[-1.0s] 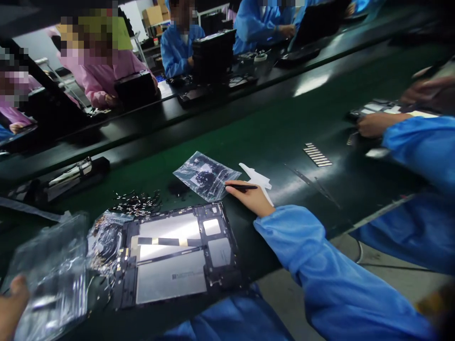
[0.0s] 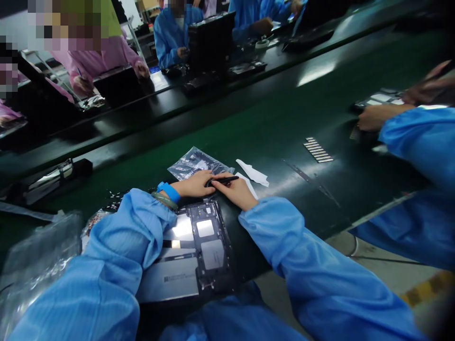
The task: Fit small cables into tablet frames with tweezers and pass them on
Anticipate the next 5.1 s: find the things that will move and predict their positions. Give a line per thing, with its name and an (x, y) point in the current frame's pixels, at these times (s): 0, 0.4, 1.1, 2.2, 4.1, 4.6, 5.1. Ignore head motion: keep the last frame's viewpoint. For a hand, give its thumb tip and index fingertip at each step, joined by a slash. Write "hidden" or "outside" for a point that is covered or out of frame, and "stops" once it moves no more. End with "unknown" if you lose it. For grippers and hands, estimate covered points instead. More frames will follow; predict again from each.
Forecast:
black tweezers: (225, 179) (234, 182) (240, 184) (194, 217) hidden (189, 202) (162, 243)
left hand: (214, 188)/(218, 179) (207, 173)/(212, 171) (206, 170)/(209, 172) (187, 266)/(183, 255) (6, 335)/(2, 339) (13, 333)/(19, 328) (53, 305)/(76, 292)
right hand: (215, 182)/(213, 179) (220, 185)/(221, 183) (226, 186)/(228, 184) (181, 216)/(192, 220) unknown

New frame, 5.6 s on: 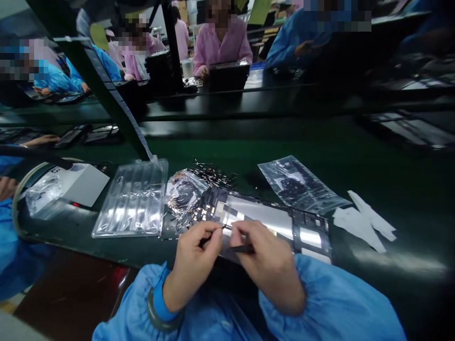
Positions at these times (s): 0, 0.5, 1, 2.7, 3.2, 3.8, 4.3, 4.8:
black tweezers: (242, 248) (280, 254) (232, 265) hidden (270, 224) (267, 221) (281, 226) (284, 232)
thin black cable: (226, 226) (257, 226) (224, 234) hidden (272, 197) (281, 180) (291, 178) (296, 182)
left hand: (218, 229)/(221, 231) (240, 245)/(240, 255) (217, 237)/(220, 232) (85, 260)/(70, 280) unknown
right hand: (241, 230)/(233, 229) (250, 237)/(244, 225) (231, 242)/(221, 235) unknown

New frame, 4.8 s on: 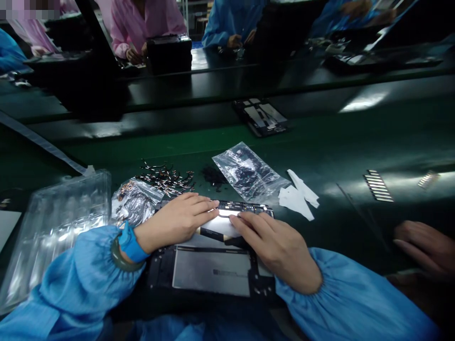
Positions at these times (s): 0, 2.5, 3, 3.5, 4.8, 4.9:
black tweezers: (235, 241) (295, 258) (315, 260) (291, 204) (321, 206) (322, 202)
black tablet frame with silver panels: (213, 251) hidden (179, 228) (189, 241) (127, 126) (127, 126)
matte black sheet: hidden (238, 256) (223, 254) hidden hidden hidden
right hand: (246, 225)/(233, 217) (266, 253)/(265, 244) (281, 245)/(266, 238) (244, 203)/(237, 196) (297, 202)/(297, 202) (293, 198)/(295, 197)

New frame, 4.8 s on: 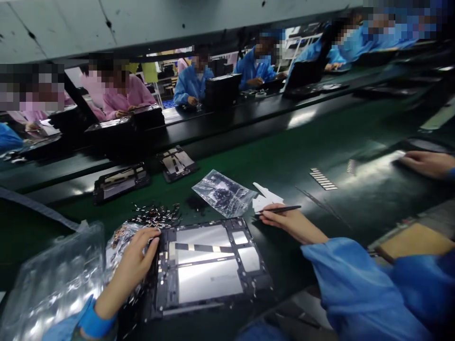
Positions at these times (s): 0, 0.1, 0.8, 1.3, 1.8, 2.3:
black tweezers: (280, 209) (281, 206) (264, 205) (273, 205) (238, 220) (235, 211)
left hand: (157, 239)/(161, 234) (166, 236)/(169, 231) (219, 221)/(221, 215) (219, 224)/(223, 217) (230, 249)/(224, 246) (195, 246)/(193, 231)
right hand: (263, 210)/(266, 210) (260, 208)/(264, 207) (249, 204)/(250, 205) (254, 204)/(255, 207) (229, 219)/(232, 225) (219, 214)/(223, 218)

